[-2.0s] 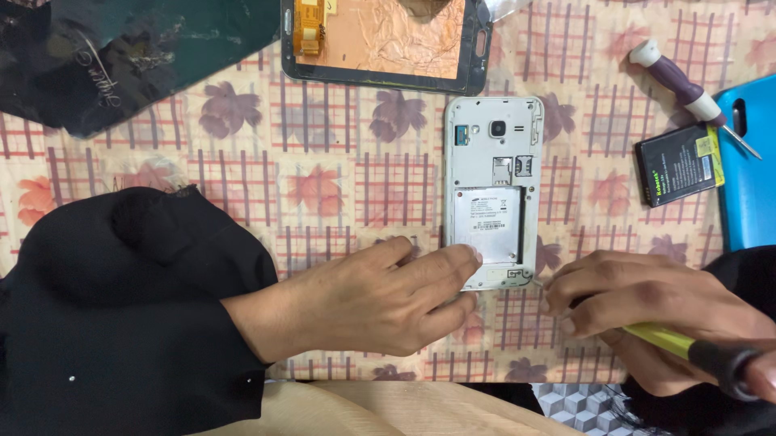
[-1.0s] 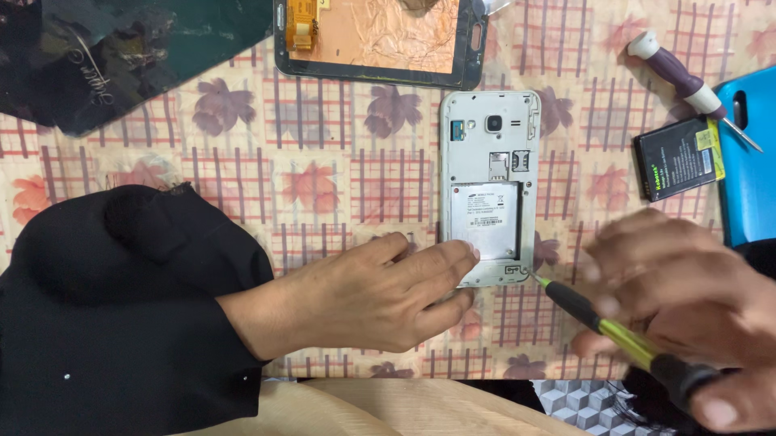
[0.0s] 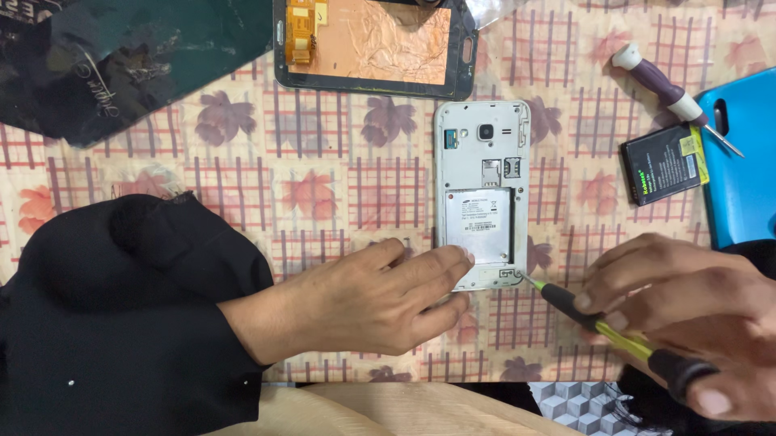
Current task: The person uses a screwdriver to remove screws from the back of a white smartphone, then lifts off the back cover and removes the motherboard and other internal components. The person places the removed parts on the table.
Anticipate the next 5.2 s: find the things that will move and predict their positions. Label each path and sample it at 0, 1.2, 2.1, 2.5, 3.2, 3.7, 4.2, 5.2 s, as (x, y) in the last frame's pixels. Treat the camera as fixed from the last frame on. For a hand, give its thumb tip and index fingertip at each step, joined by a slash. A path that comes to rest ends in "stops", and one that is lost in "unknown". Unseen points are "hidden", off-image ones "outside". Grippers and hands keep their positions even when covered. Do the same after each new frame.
white smartphone housing: (483, 194) (483, 194) (472, 202) (473, 261) (484, 268) stops
green and black screwdriver: (622, 338) (630, 332) (609, 338) (642, 352) (642, 270) (627, 266) (626, 267) (592, 243)
phone motherboard and inner chassis with silver plate: (479, 219) (479, 219) (474, 225) (476, 286) (484, 292) stops
left hand: (446, 306)/(449, 293) (445, 306)/(453, 292) (439, 286)/(444, 265) (435, 331)/(430, 322) (445, 340)/(441, 327) (448, 339)/(439, 329) (446, 335)/(433, 330) (448, 337)/(438, 323)
right hand: (689, 377)/(638, 321) (656, 385)/(580, 335) (666, 388)/(556, 299) (678, 357)/(580, 319) (578, 292)/(559, 248) (584, 301)/(553, 242) (576, 303)/(556, 245) (575, 252)/(591, 231)

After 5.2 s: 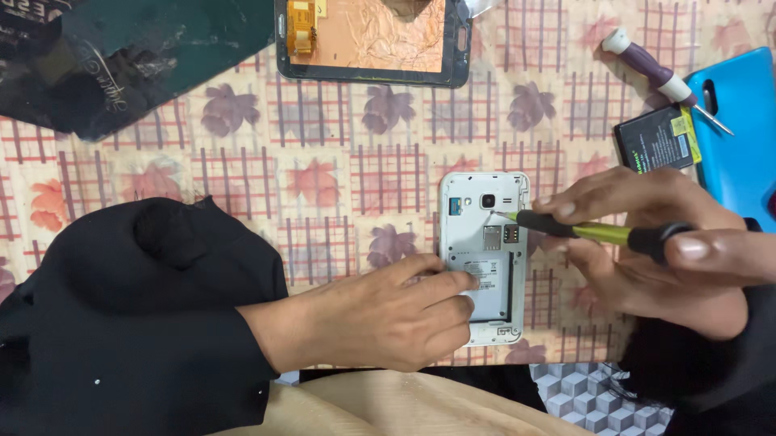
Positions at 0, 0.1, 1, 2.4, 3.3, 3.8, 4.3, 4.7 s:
white smartphone housing: (484, 257) (484, 257) (488, 244) (481, 228) (492, 238) (490, 242) (495, 211) (481, 194)
green and black screwdriver: (594, 231) (594, 234) (678, 259) (613, 152) (582, 185) (527, 235) (586, 187) (700, 176)
phone motherboard and inner chassis with silver plate: (485, 281) (485, 281) (486, 267) (478, 251) (488, 263) (486, 266) (490, 239) (478, 222)
left hand: (450, 328)/(440, 314) (452, 329)/(442, 316) (454, 316)/(434, 308) (455, 237)/(447, 131) (470, 251)/(466, 142) (469, 255)/(462, 163) (468, 224)/(462, 119) (469, 192)/(443, 79)
right hand: (577, 241)/(594, 219) (561, 238)/(545, 205) (597, 260)/(600, 261) (575, 161)/(560, 119) (517, 237)/(547, 177) (512, 239)/(532, 144) (556, 187)/(594, 97) (677, 154)/(707, 114)

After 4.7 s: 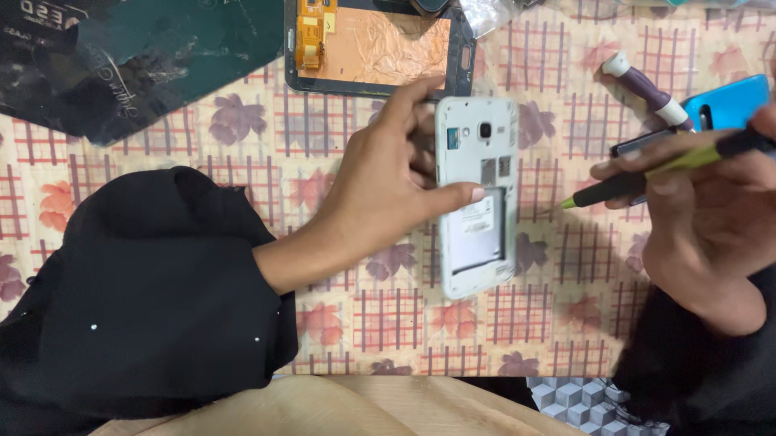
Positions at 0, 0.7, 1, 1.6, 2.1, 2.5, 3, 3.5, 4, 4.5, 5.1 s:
white smartphone housing: (478, 197) (460, 234) (448, 208) (455, 95) (365, 52) (395, 71) (388, 68) (377, 62) (352, 41) (350, 40) (485, 197)
green and black screwdriver: (667, 167) (650, 184) (648, 182) (597, 236) (552, 207) (552, 207) (552, 207) (552, 207) (552, 207) (552, 207) (564, 166)
phone motherboard and inner chassis with silver plate: (475, 224) (433, 216) (424, 191) (400, 142) (372, 89) (394, 112) (387, 107) (378, 103) (355, 52) (355, 55) (473, 228)
left hand: (466, 196)/(443, 92) (465, 291)/(433, 294) (448, 279)/(418, 268) (351, 202)/(360, 153) (328, 39)/outside (369, 58)/(350, 12) (365, 53)/(345, 2) (359, 41)/outside outside outside (462, 198)/(451, 157)
right hand: (659, 158)/(682, 121) (688, 177)/(675, 176) (684, 180)/(670, 172) (581, 277)/(542, 248) (519, 275)/(519, 271) (475, 258)/(450, 255) (478, 271)/(461, 268) (434, 217)/(422, 217) (458, 169)/(447, 162) (415, 162)/(400, 169) (552, 173)/(559, 127)

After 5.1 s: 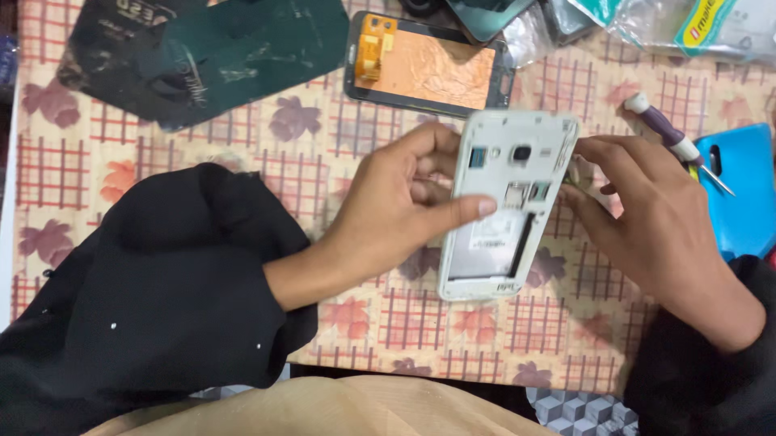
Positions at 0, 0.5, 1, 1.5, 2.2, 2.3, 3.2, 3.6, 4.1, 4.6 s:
white smartphone housing: (504, 206) (498, 230) (492, 233) (498, 243) stops
green and black screwdriver: (582, 182) (587, 154) (641, 156) (577, 283) (575, 288) (577, 290) (561, 291) (557, 288) (556, 282) (547, 292)
phone motherboard and inner chassis with silver plate: (491, 235) (486, 253) (484, 256) (489, 266) (488, 270) (489, 269) (489, 272) stops
left hand: (482, 206)/(473, 166) (468, 250)/(469, 182) (464, 254)/(465, 174) (473, 270)/(472, 147) (473, 272)/(472, 152) stops
right hand: (568, 189)/(577, 144) (580, 166)/(583, 124) (639, 179)/(644, 158) (606, 323)/(598, 281) (666, 322)/(607, 291) (665, 324)/(608, 290) (618, 320)/(550, 259) (563, 350)/(575, 273) (527, 306)/(580, 291) (584, 326)/(570, 276)

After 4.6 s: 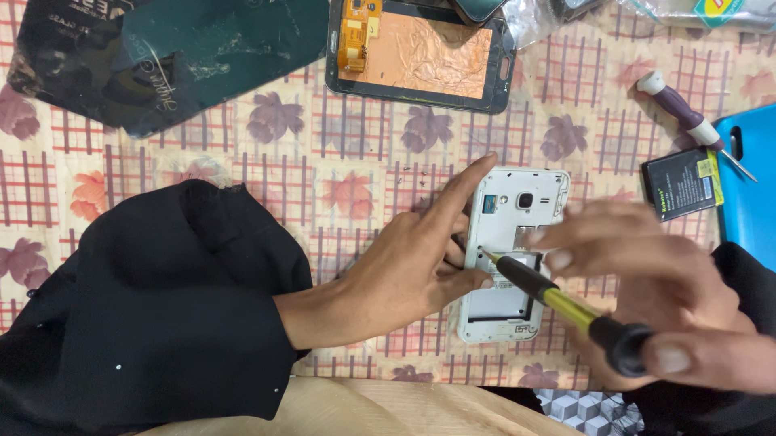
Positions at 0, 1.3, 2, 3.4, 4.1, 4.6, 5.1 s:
white smartphone housing: (513, 252) (513, 251) (507, 253) (515, 232) (534, 216) (539, 222) (525, 232)
green and black screwdriver: (565, 305) (568, 307) hidden (646, 134) stops
phone motherboard and inner chassis with silver plate: (501, 282) (497, 283) (498, 277) (507, 256) (519, 242) (525, 249) (516, 255)
left hand: (485, 282)/(486, 153) (482, 282)/(484, 152) (480, 284)/(482, 200) (480, 255)/(468, 177) (491, 239)/(489, 184) (499, 229)/(493, 120) (484, 234)/(476, 141)
right hand: (602, 338)/(591, 291) (635, 338)/(569, 299) (610, 165)/(578, 87) (524, 248)/(576, 140) (543, 226)/(598, 124) (550, 226)/(588, 124) (541, 234)/(569, 138)

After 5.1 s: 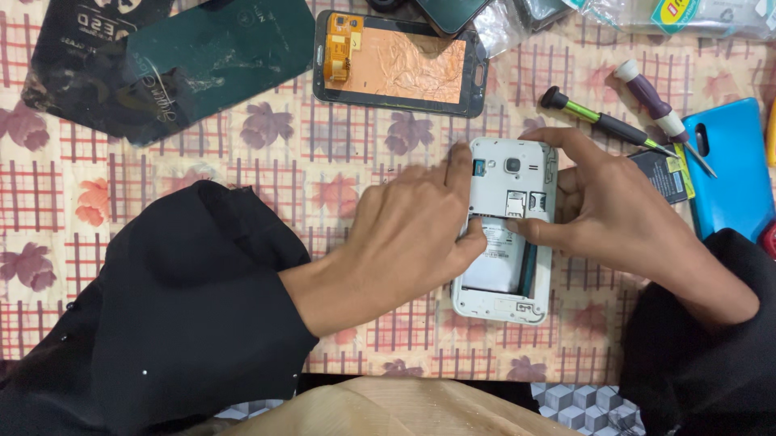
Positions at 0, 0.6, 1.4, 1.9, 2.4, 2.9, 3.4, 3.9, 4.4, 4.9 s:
white smartphone housing: (507, 225) (512, 229) (517, 235) (519, 238) (518, 237) (518, 227) (505, 204) (516, 205) (526, 197) (521, 207)
phone motherboard and inner chassis with silver plate: (498, 247) (502, 247) (508, 256) (515, 261) (514, 264) (511, 251) (499, 251) stops
left hand: (466, 227)/(455, 141) (476, 233)/(486, 135) (478, 194)/(475, 166) (483, 200)/(471, 169) (482, 196)/(474, 167) (483, 192)/(482, 158) (467, 152)/(473, 115) (455, 180)/(455, 159) (464, 206)/(464, 186) (471, 218)/(488, 167)
right hand: (523, 227)/(543, 137) (524, 231)/(539, 131) (534, 241)/(544, 138) (534, 241)/(544, 141) (525, 252)/(532, 142) (573, 173)/(565, 180) (558, 201)/(536, 163) (555, 231)/(549, 182) (560, 232)/(557, 185) (559, 230)/(552, 178)

